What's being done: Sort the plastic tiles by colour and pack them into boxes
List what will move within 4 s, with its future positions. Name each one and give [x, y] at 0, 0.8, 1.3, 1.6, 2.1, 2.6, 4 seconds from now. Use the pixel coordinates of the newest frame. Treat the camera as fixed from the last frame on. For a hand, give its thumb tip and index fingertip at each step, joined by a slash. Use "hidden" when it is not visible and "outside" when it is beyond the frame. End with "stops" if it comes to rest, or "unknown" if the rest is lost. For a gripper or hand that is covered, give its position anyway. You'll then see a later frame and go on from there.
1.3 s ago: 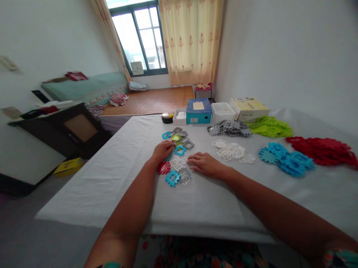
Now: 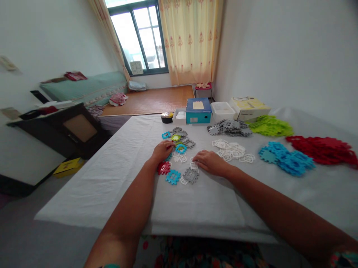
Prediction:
grey gear tile: [191, 176] [191, 176] [191, 176] [191, 176] [190, 174] [196, 154] [215, 131]
white square tile: [194, 162] [202, 162] [202, 161] [215, 147] hidden hidden hidden
white square tile: hidden [192, 164] [192, 164] [192, 164] [192, 164] [192, 164] [205, 151]
right hand: [196, 163]/[193, 161] [218, 144]/[217, 143] [201, 164]/[199, 160] [215, 146]/[213, 143] [194, 182]/[188, 169] [200, 155]/[203, 160] [206, 151]/[202, 150]

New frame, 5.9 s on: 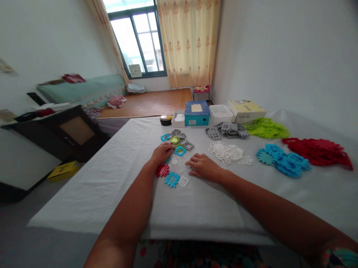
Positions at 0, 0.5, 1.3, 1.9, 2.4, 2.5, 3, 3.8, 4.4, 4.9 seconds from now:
blue gear frame tile: [180, 151] [180, 151] [180, 151] [180, 151] [180, 151] [180, 151] [180, 151] [184, 150] [187, 153] [187, 153]
white square tile: [183, 182] [183, 182] [183, 181] [192, 169] [211, 149] hidden hidden hidden hidden hidden
left hand: [171, 150]/[175, 149] [171, 150]/[175, 149] [171, 150]/[175, 149] [171, 150]/[175, 149] [171, 150]/[175, 149] [171, 150]/[175, 149] [172, 150]/[175, 149] [172, 151]/[176, 150] [174, 156]/[181, 160] [171, 149]/[174, 150]
right hand: [188, 174]/[186, 167] [196, 169]/[191, 168] [187, 193]/[183, 190] [193, 171]/[193, 172] [209, 150]/[206, 147] [201, 156]/[197, 151] [188, 167]/[184, 157] [188, 165]/[184, 154] [190, 170]/[187, 166] [199, 157]/[195, 155]

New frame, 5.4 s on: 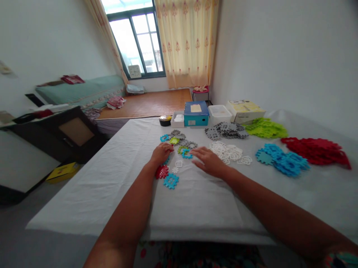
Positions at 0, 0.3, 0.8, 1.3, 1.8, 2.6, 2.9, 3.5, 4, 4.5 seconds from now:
blue gear frame tile: [187, 154] [187, 154] [187, 154] [187, 154] [187, 154] [187, 154] [187, 154] [187, 154] [187, 154] [191, 161]
white square tile: [179, 164] [180, 164] [188, 167] [208, 151] hidden hidden hidden hidden hidden hidden
small white round piece: [175, 170] [175, 170] [175, 170] [175, 170] [177, 170] [191, 161] [207, 152] hidden hidden hidden
right hand: [194, 162]/[190, 153] [185, 178]/[179, 168] [191, 170]/[189, 170] [206, 151]/[204, 148] [183, 183]/[177, 173] [193, 163]/[194, 163] [207, 150]/[211, 154] [206, 152]/[204, 149] [204, 154]/[202, 152] [193, 166]/[189, 163]

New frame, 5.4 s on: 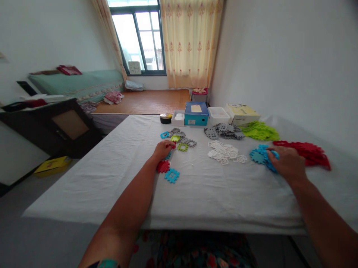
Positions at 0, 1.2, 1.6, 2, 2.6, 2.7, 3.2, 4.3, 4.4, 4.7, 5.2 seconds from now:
blue gear frame tile: [172, 176] [263, 152] hidden hidden hidden hidden hidden hidden hidden hidden hidden
solid red gear tile: [163, 167] [163, 167] [163, 167] [166, 167] [181, 161] [182, 160] [181, 158] [181, 153] stops
right hand: [266, 151]/[265, 150] [256, 154]/[257, 148] [237, 157]/[236, 152] [172, 181]/[166, 169] [184, 166]/[178, 160] [184, 167]/[178, 160] [184, 166]/[178, 159] [186, 161]/[180, 153] [186, 159]/[181, 152] [184, 158]/[183, 154] [183, 158]/[183, 159]

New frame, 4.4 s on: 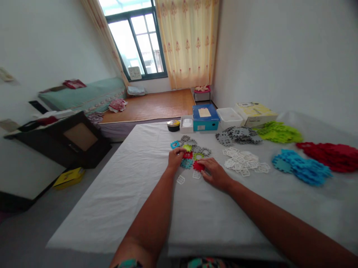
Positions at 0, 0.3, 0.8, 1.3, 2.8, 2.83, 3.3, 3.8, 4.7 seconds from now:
solid red gear tile: [199, 165] [201, 166] [201, 166] [199, 166] [327, 155] [327, 155] hidden hidden hidden
red gear frame tile: [188, 155] [188, 155] [188, 155] [188, 155] [188, 155] [188, 155] [198, 161] [231, 162] [333, 165]
right hand: [203, 172]/[197, 164] [201, 171]/[199, 167] [200, 172]/[199, 172] [207, 166]/[205, 158] [313, 163]/[311, 155] [298, 162]/[294, 153] [201, 165]/[195, 157] [232, 168]/[230, 158] [332, 174]/[321, 163]

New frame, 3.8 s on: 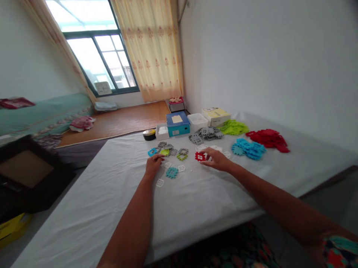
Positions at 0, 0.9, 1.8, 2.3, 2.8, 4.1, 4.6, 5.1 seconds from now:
red gear frame tile: [201, 156] [265, 144] hidden hidden hidden hidden hidden hidden
green gear frame tile: [182, 156] [182, 156] [178, 156] [216, 132] [228, 124] hidden hidden hidden
solid green gear tile: [164, 153] [164, 153] [164, 153] [164, 153] [164, 153] [222, 127] hidden hidden
left hand: [161, 159]/[165, 157] [162, 159]/[165, 157] [158, 159]/[162, 155] [159, 158]/[162, 155] [159, 158]/[162, 155] [158, 156]/[160, 154] [155, 155]/[157, 152] [165, 158]/[166, 155]
right hand: [202, 161]/[200, 153] [267, 150]/[260, 144] [181, 161]/[182, 159] [210, 132]/[212, 135] [203, 130]/[203, 129] [222, 129]/[222, 130] [197, 150]/[192, 148] [190, 161]/[185, 161]

